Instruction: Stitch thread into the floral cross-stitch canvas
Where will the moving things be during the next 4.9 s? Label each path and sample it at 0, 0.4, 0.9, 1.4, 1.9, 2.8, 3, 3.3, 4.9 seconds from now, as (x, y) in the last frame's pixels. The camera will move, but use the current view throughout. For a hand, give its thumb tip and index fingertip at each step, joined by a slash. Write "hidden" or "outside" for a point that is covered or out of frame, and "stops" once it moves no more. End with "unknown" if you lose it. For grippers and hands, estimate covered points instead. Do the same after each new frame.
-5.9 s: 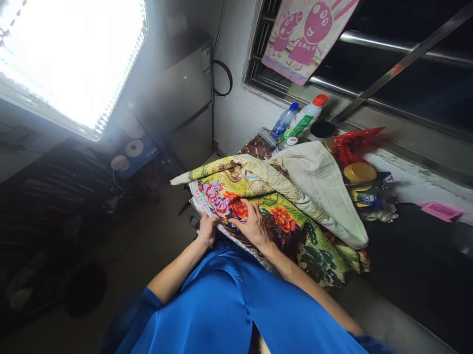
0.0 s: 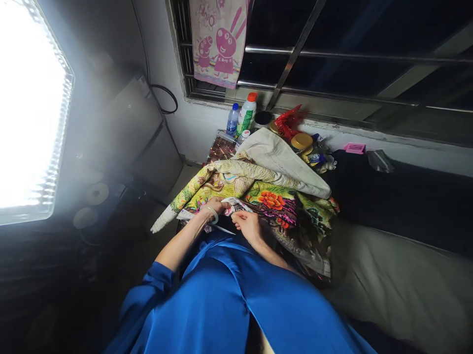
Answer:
right hand: (231, 215)/(230, 217) (231, 215)/(231, 217) (230, 214)/(231, 216) (230, 213)/(232, 216) (228, 211)/(231, 215) (229, 211)/(231, 214) (229, 212)/(231, 214) (228, 211)/(231, 214) (231, 208)/(228, 205)

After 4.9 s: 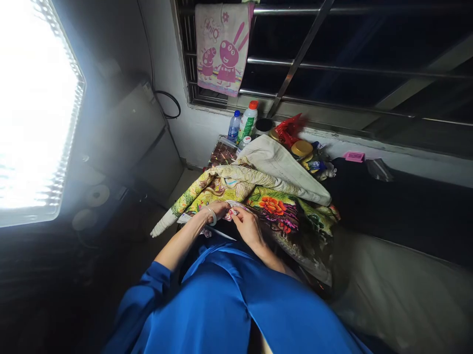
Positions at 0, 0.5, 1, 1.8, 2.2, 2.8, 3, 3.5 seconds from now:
floral cross-stitch canvas: (264, 198) (263, 195) (264, 199) (265, 205) (263, 205) (260, 204) stops
right hand: (232, 213)/(229, 210) (233, 202)/(237, 206) (244, 191)/(246, 197) (239, 237)/(242, 239) (239, 217)/(242, 221) (234, 208)/(234, 209) (265, 186)/(261, 179) (264, 155)/(256, 150)

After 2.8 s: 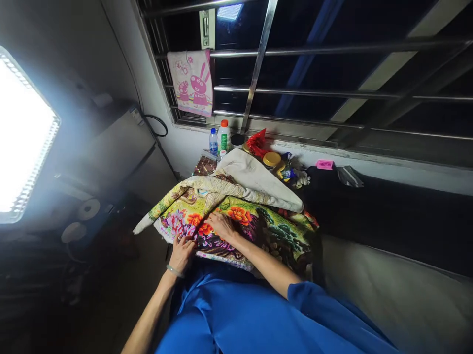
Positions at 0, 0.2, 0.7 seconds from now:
right hand: (209, 218)/(209, 218) (237, 196)/(235, 190) (237, 168)/(231, 163)

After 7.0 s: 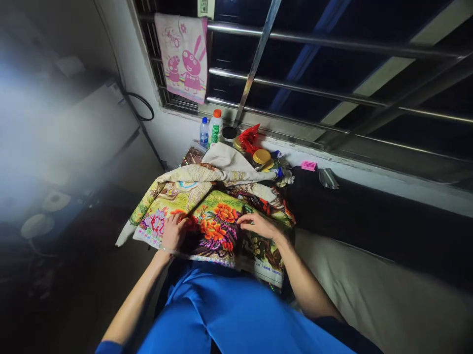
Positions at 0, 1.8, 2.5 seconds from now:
bundle of dark embroidery thread: hidden (247, 173) (220, 192)
left hand: (184, 223)/(190, 220) (186, 162)/(185, 156) (217, 194)/(215, 190)
right hand: (240, 223)/(237, 223) (251, 183)/(252, 183) (222, 190)/(221, 191)

